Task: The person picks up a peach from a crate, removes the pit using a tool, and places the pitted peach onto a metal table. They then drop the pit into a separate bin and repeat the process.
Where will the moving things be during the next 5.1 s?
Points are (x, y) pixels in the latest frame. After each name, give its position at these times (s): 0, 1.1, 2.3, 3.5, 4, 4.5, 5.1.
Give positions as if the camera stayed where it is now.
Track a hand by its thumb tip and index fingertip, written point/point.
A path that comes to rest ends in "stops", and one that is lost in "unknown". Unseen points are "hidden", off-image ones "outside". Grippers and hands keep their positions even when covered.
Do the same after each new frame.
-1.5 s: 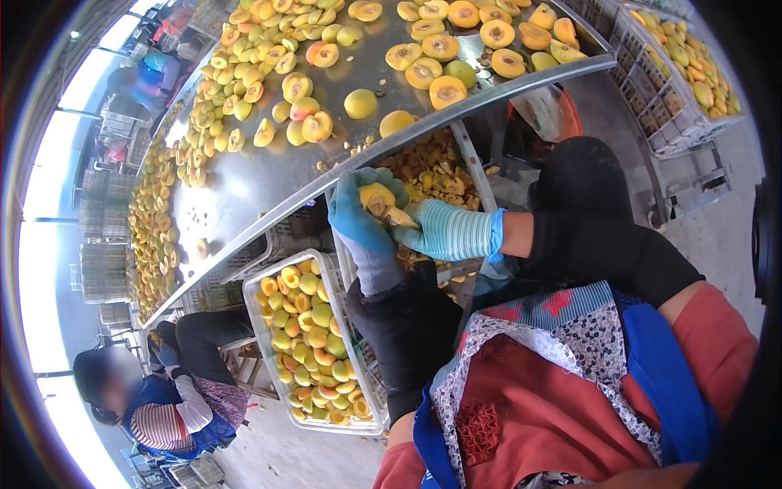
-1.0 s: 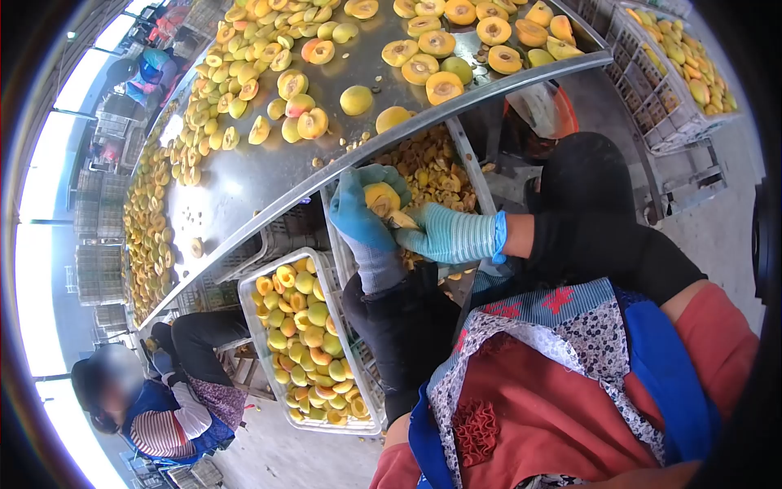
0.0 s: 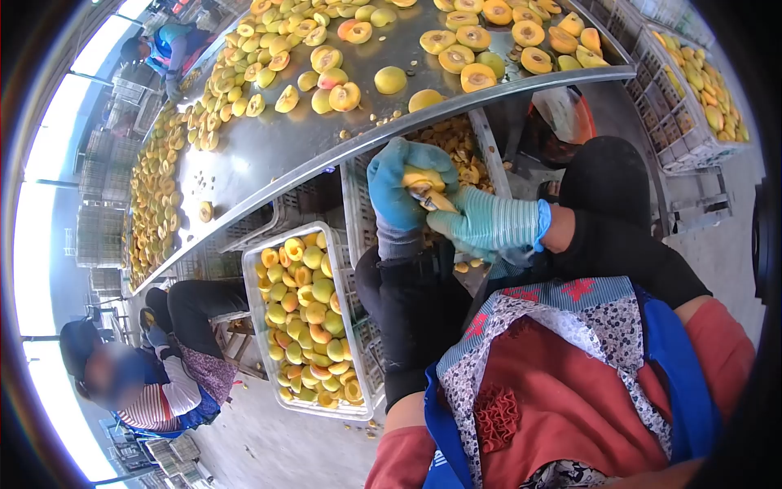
pitting tool with wooden handle: (437, 200) (446, 165) (443, 157) (401, 117) (403, 137) (427, 124) (395, 146)
orange peach half with blush: (345, 97) (345, 97) (345, 97) (381, 99) (386, 116) (385, 106) (370, 133)
left hand: (390, 145)/(426, 155) (290, 293)/(284, 294) (239, 321)/(232, 323) (331, 87)/(364, 74) (354, 101)/(375, 93) (326, 105)/(352, 75) (330, 117)/(347, 101)
right hand: (426, 223)/(453, 240) (450, 175)/(453, 159) (450, 173)/(459, 167) (407, 137)/(418, 119) (406, 153)/(415, 140) (422, 139)/(415, 128) (392, 163)/(400, 150)

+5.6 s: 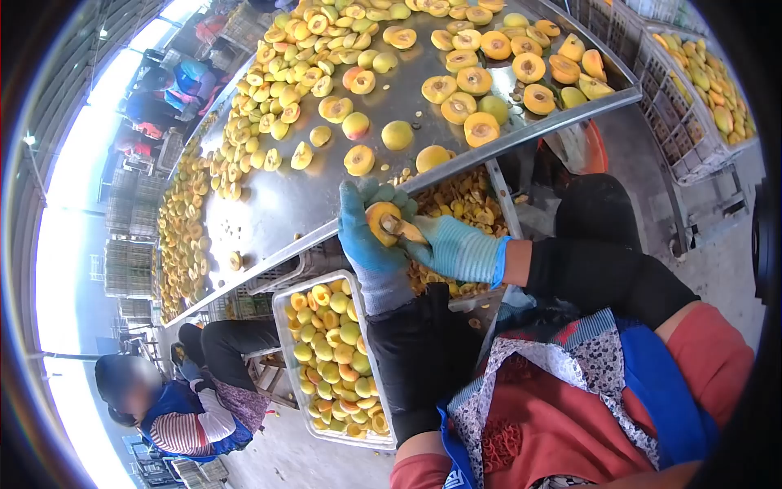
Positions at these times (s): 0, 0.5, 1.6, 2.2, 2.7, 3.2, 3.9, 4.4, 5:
pitting tool with wooden handle: (408, 230) (408, 230) (425, 230) (417, 228) (436, 238) (431, 236) (428, 218) (459, 198) (455, 198)
orange peach half with blush: (382, 222) (384, 218) (410, 216) (405, 212) (343, 235) hidden hidden hidden hidden
left hand: (343, 192)/(373, 185) (343, 188)/(377, 179) (374, 177)/(417, 194) (353, 184)/(407, 186) (295, 216)/(319, 214) (280, 389)/(286, 386) unknown
right hand: (402, 245)/(408, 241) (399, 247)/(408, 255) (414, 247)/(427, 254) (416, 251)/(432, 271) (432, 259)/(439, 242) (435, 252)/(441, 241) (424, 241)/(426, 220) (449, 224)/(446, 196) (451, 222)/(445, 193)

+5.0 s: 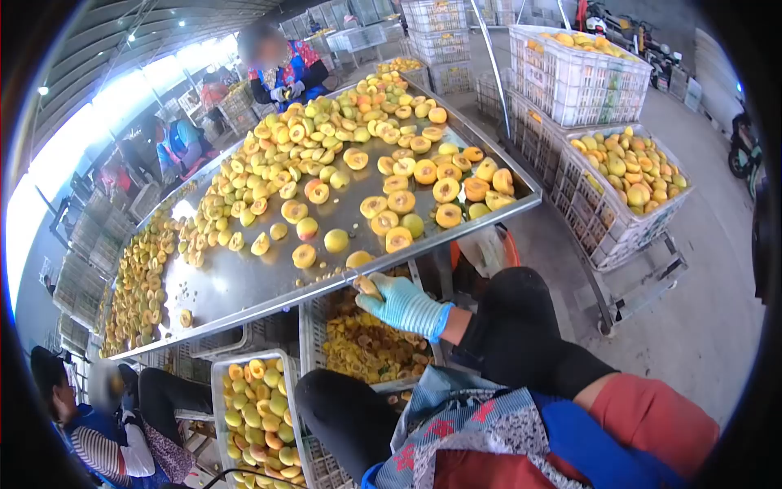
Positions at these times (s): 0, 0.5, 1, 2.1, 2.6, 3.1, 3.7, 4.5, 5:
pitting tool with wooden handle: (365, 285) (370, 268) (359, 273) (327, 282) (332, 280) (331, 286) (336, 295) (343, 294) (335, 289)
yellow-green peach half: (304, 256) (304, 256) (314, 252) (299, 275) (312, 275) (314, 284) (318, 287) (328, 287) (314, 287)
left hand: (211, 394)/(113, 312) (189, 264)/(155, 233) (326, 254)/(314, 237) (272, 273)/(281, 253) (287, 273)/(297, 251) (281, 273)/(309, 257) (294, 271)/(318, 261) (303, 269)/(328, 261) (288, 273)/(311, 263)
right hand: (360, 301)/(359, 281) (362, 281)/(369, 271) (351, 284)/(356, 273) (325, 296)/(333, 277) (328, 294)/(339, 281) (328, 300)/(339, 285) (336, 308)/(341, 298) (340, 307)/(345, 296) (334, 302)/(345, 291)

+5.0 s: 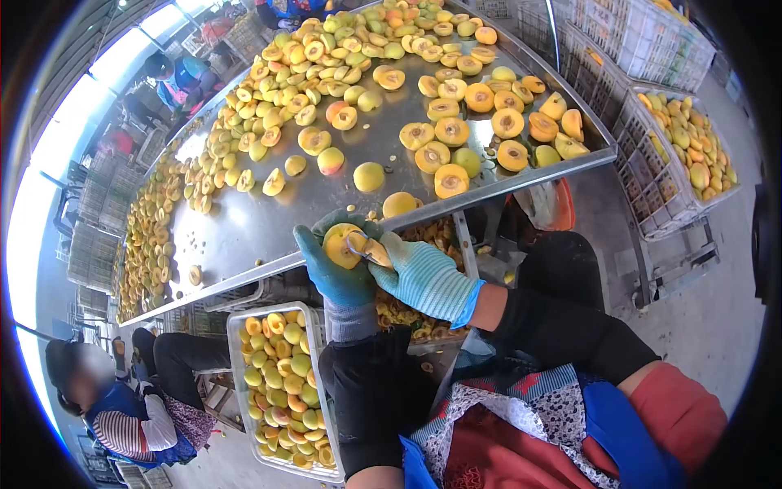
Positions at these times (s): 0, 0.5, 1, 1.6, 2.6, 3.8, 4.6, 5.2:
pitting tool with wooden handle: (374, 251) (370, 262) (378, 270) (382, 279) (388, 293) (402, 304) (398, 254) (378, 235)
yellow-green peach half: (343, 244) (348, 253) (359, 254) (369, 258) (373, 274) hidden hidden hidden
round yellow peach half: (369, 177) (369, 177) (369, 177) (369, 177) (369, 177) (369, 177) (368, 176) (351, 226)
left hand: (310, 235)/(341, 215) (319, 235)/(344, 228) (328, 225)/(367, 233) (348, 228)/(379, 241) (339, 240)/(382, 261) (264, 342)/(247, 338) (376, 180)/(371, 152) (348, 211)/(351, 192)
right hand: (372, 269)/(385, 251) (369, 281)/(376, 262) (373, 284)/(374, 276) (374, 296)/(373, 296) (386, 324)/(389, 331) (406, 319)/(407, 306) (397, 271)/(410, 253) (375, 258)/(389, 235)

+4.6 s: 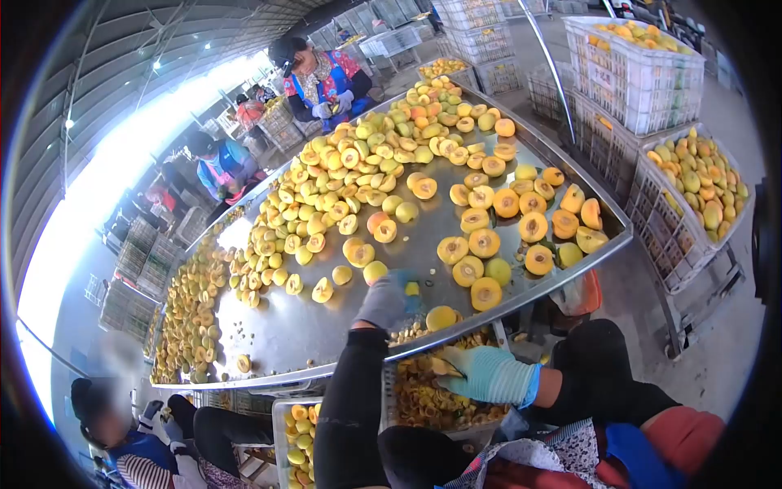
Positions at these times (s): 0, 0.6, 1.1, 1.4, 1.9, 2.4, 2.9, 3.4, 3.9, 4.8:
pitting tool with wooden handle: (441, 366) (424, 355) (423, 362) (423, 369) (427, 372) (428, 373) (435, 375) (438, 385) (441, 396) (460, 392)
round yellow peach half: (411, 290) (401, 347) (403, 355) (404, 362) (408, 365) (407, 362) (418, 359) (426, 372) (429, 379) (294, 456)
left hand: (419, 296)/(412, 269) (400, 342)/(401, 323) (366, 352)/(396, 329) (377, 359)/(407, 346) (380, 358)/(415, 345) (372, 347)/(413, 344) (390, 339)/(425, 347) (405, 345)/(437, 364) (406, 355)/(437, 382) (295, 456)/(285, 456)
right hand: (440, 380)/(451, 364) (423, 374)/(433, 353) (417, 378)/(427, 360) (420, 384)/(420, 367) (425, 388)/(427, 370) (423, 389)/(425, 383) (431, 396)/(438, 408) (429, 400)/(432, 402) (443, 418)/(448, 421) (460, 401)/(470, 389)

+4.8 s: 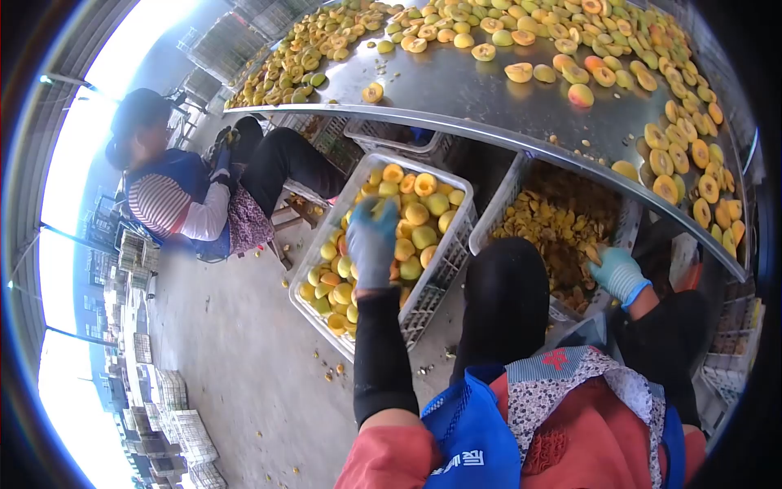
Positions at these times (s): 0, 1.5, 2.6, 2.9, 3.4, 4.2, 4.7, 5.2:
pitting tool with wooden handle: (593, 254) (614, 204) (658, 167) (642, 163) (637, 176) (601, 212) (623, 218) (618, 229)
orange peach half: (577, 75) (577, 75) (614, 103) (629, 137) (622, 149) (608, 189) (627, 195) (626, 201)
small yellow peach half: (565, 64) (565, 64) (595, 123) (581, 121) stops
left hand: (393, 206)/(374, 202) (532, 41)/(520, 33) (614, 67)/(630, 90) (637, 100)/(643, 114) (637, 105)/(635, 119) (621, 153)/(624, 147) (639, 151)/(645, 186) (637, 164)/(640, 190)
right hand: (589, 262)/(599, 259) (611, 217)/(617, 210) (653, 177)/(652, 163) (638, 173)/(643, 171) (630, 184)/(625, 176) (596, 225)/(590, 204) (618, 236)/(600, 251) (609, 236)/(603, 241)

